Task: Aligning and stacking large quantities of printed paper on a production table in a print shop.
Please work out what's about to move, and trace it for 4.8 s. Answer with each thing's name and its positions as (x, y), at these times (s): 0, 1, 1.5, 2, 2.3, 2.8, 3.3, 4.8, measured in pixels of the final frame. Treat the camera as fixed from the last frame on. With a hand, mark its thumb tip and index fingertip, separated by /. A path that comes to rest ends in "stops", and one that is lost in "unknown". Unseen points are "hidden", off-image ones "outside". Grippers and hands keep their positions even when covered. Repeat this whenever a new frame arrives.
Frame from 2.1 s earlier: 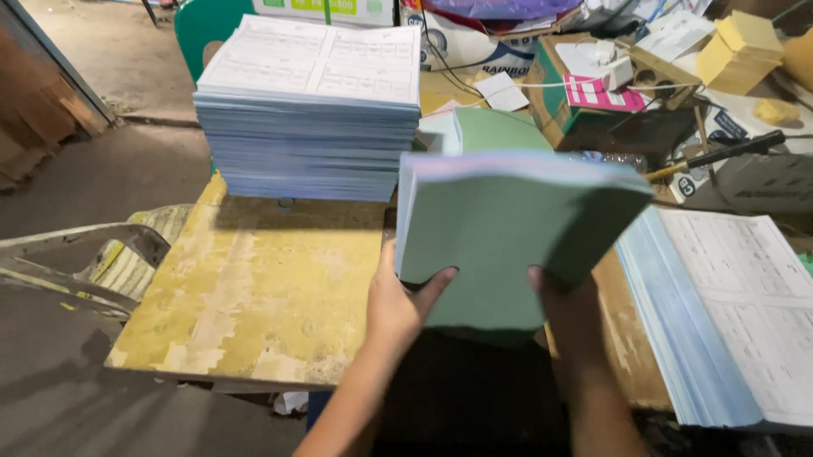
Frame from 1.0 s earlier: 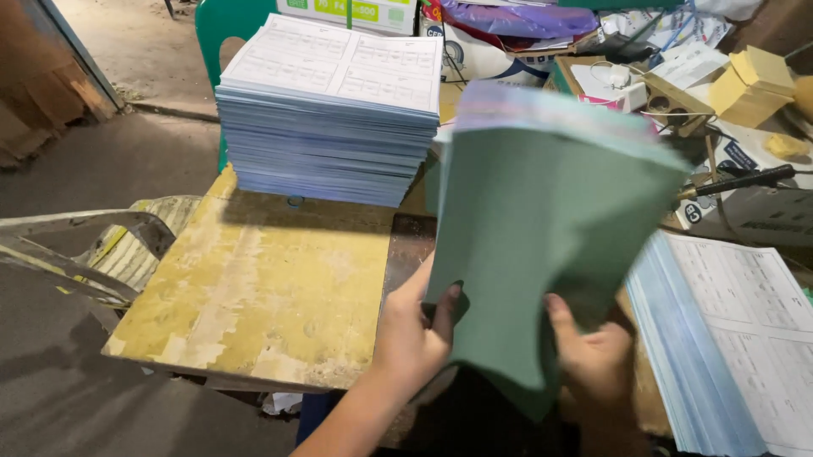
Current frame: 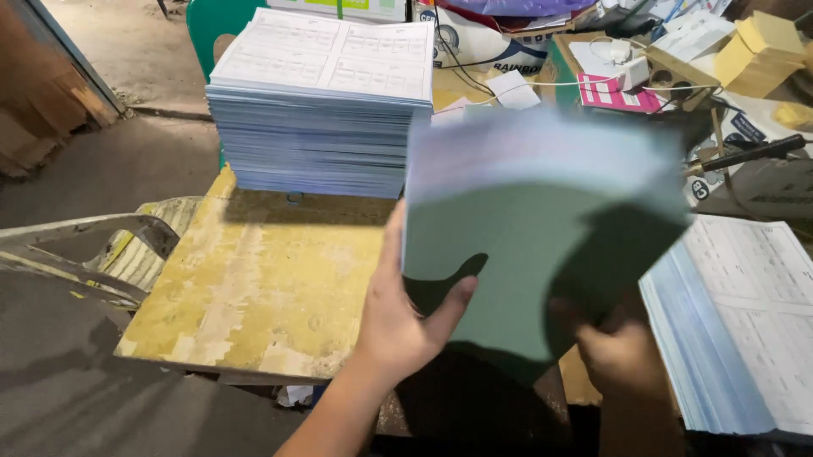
batch of blue-edged printed forms: (533, 235) (527, 261) (543, 216) (508, 227) (543, 214) (512, 233) (525, 270) (550, 262)
green cover sheet: (533, 269) (527, 283) (543, 242) (508, 240) (542, 241) (511, 249) (524, 285) (549, 282)
left hand: (466, 277)/(410, 197) (454, 276)/(419, 221) (463, 266)/(446, 214) (449, 272)/(438, 234) (466, 271)/(445, 214) (445, 270)/(438, 240) (450, 273)/(434, 226) (478, 267)/(465, 235)
right hand: (561, 299)/(581, 261) (560, 293)/(578, 259) (560, 284)/(578, 255) (523, 275)/(550, 257) (555, 287)/(575, 256) (527, 279)/(543, 270) (559, 305)/(565, 289) (570, 290)/(588, 268)

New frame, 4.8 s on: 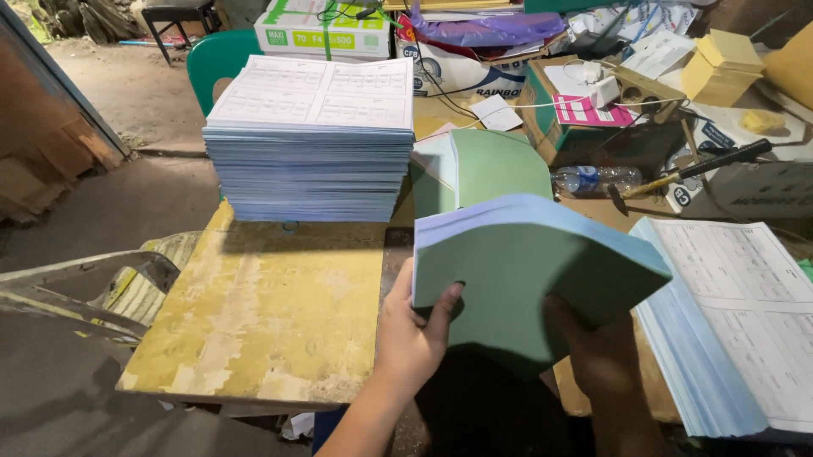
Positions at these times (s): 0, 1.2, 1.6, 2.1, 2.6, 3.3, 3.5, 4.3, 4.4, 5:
batch of blue-edged printed forms: (527, 273) (515, 275) (507, 256) (474, 376) (501, 381) (494, 288) (497, 310) (480, 330) (471, 330) (457, 341)
green cover sheet: (527, 292) (515, 290) (507, 272) (474, 372) (501, 381) (494, 300) (498, 323) (480, 330) (471, 330) (457, 338)
left hand: (454, 282)/(442, 252) (450, 300)/(442, 272) (440, 279)/(403, 251) (399, 401)/(397, 369) (387, 394)/(395, 355) (383, 308)/(376, 282) (398, 327)/(374, 291) (390, 330)/(386, 308) (390, 332)/(381, 320) (503, 422)/(497, 376)
right hand: (551, 299)/(568, 277) (534, 309)/(543, 292) (549, 294)/(566, 290) (489, 456)/(476, 409) (600, 352)/(594, 330) (580, 316)/(591, 300) (582, 352)/(588, 339) (567, 331)/(575, 315) (548, 327)/(554, 316) (525, 338)/(525, 328)

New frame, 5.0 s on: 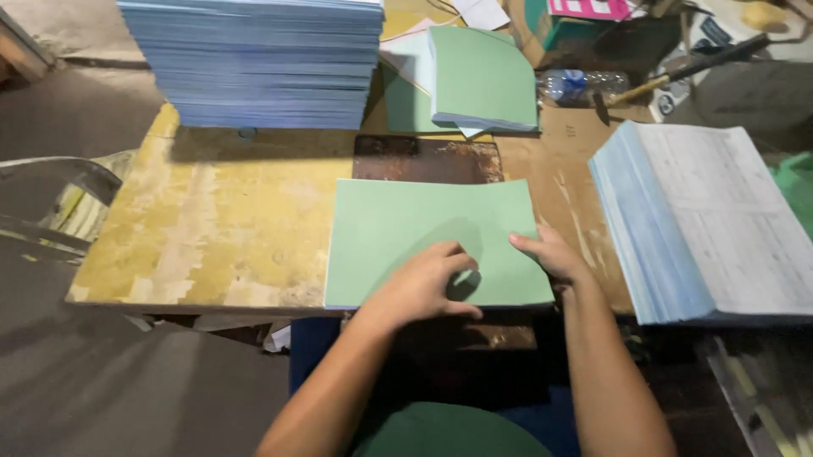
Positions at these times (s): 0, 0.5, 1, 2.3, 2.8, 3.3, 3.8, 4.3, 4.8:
batch of blue-edged printed forms: (434, 245) (444, 250) (441, 246) (469, 227) (468, 217) (468, 216) (449, 222) (781, 233) outside
green cover sheet: (434, 242) (432, 238) (442, 244) (469, 240) (468, 230) (468, 229) (447, 236) (783, 229) outside
left hand: (477, 315)/(473, 274) (456, 261)/(457, 265) (474, 268)/(457, 278) (364, 234)/(341, 202) (355, 222)/(349, 191) (352, 228)/(348, 211) (354, 236)/(349, 228) (732, 95)/(712, 70) (764, 87)/(751, 96)
right hand: (501, 242)/(502, 234) (561, 200)/(507, 222) (525, 216)/(510, 221) (550, 254)/(558, 238) (551, 251)/(560, 232) (540, 263)/(549, 242) (537, 278)/(543, 261) (806, 356)/outside outside

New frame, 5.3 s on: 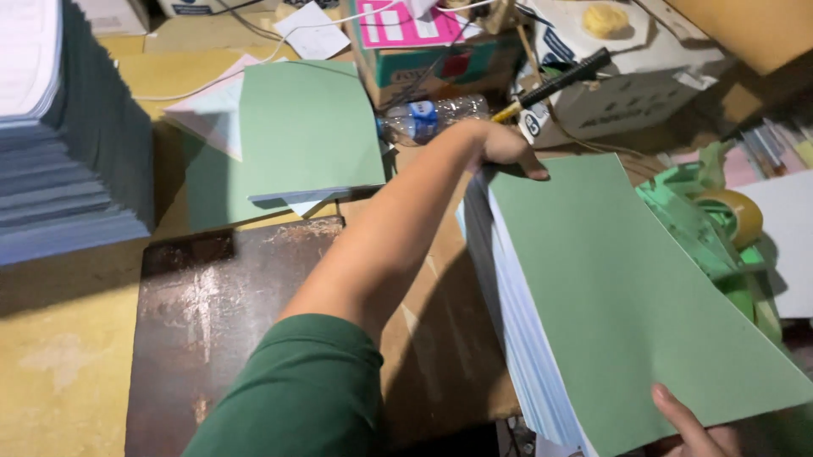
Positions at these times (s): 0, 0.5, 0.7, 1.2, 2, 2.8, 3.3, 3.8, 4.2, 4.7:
batch of blue-edged printed forms: (616, 305) (604, 300) (600, 298) (601, 289) (598, 289) (580, 278) stops
green cover sheet: (622, 298) (606, 293) (600, 292) (602, 282) stops
left hand: (548, 176)/(537, 187) (460, 133)/(485, 144) (458, 164)/(484, 167) (478, 177)/(491, 172) (481, 172)/(477, 146) (606, 315)/(618, 274) (610, 320)/(622, 277) (611, 321)/(617, 274) (608, 297)/(607, 256) (550, 189)/(511, 157)

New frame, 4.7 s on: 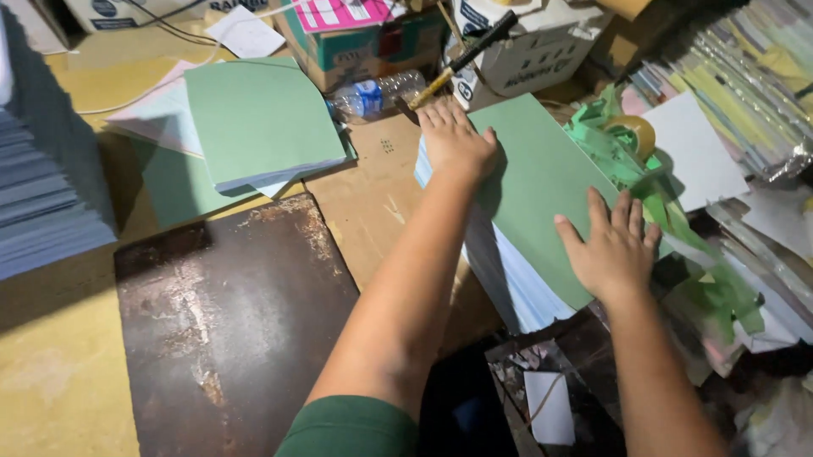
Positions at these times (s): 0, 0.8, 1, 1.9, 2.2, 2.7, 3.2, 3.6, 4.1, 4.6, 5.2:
green cover sheet: (544, 199) (544, 199) (544, 199) (559, 203) (544, 195) (493, 243) (319, 325) (320, 230) (265, 72) outside outside
left hand: (493, 128)/(455, 109) (593, 327)/(581, 276) (592, 316)/(582, 279) (575, 292)/(572, 300) (575, 292)/(575, 295) (353, 372)/(357, 332) outside outside outside outside outside
right hand: (558, 219)/(595, 193) (558, 221)/(590, 191) (558, 219)/(592, 190) (577, 213)/(631, 174) (627, 238)/(611, 208) (512, 249)/(508, 253) (392, 334)/(380, 317) (349, 226)/(335, 206) unknown

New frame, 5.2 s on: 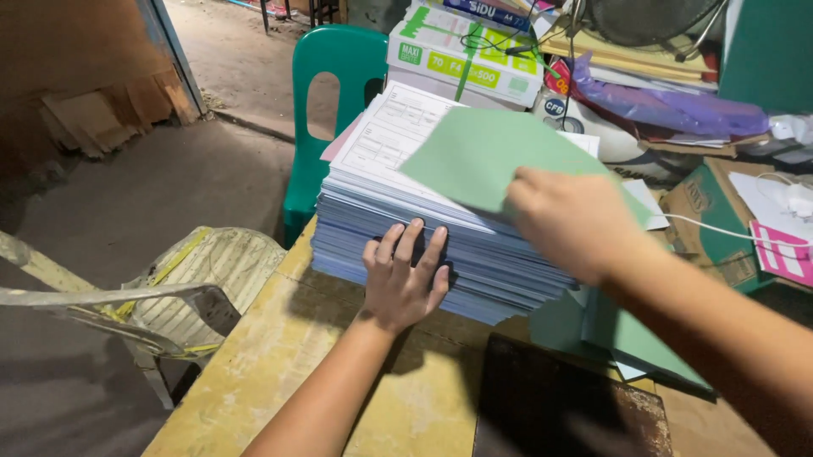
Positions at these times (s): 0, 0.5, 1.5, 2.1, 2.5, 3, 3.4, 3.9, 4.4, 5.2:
green cover sheet: (521, 168) (492, 178) (487, 165) (487, 165) (486, 165) (483, 164) (486, 163) stops
batch of blue-edged printed forms: (451, 159) (451, 159) (477, 168) (481, 170) (480, 168) (479, 168) (484, 167) (485, 163) (488, 159) (488, 156)
left hand: (445, 268)/(445, 231) (435, 268)/(441, 234) (432, 267)/(440, 233) (437, 256)/(448, 222) (436, 258)/(445, 225) (433, 260)/(443, 232) (435, 261)/(443, 233) (437, 261)/(444, 232) (427, 257)/(432, 225) (419, 255)/(422, 224)
right hand: (526, 204)/(528, 203) (480, 237)/(484, 212) (492, 222)/(485, 197) (495, 220)/(490, 195) (492, 229)/(490, 199) (486, 239)/(489, 205) (491, 227)/(494, 197) (488, 218)/(503, 194) (497, 218)/(504, 197) (499, 215)/(528, 214)

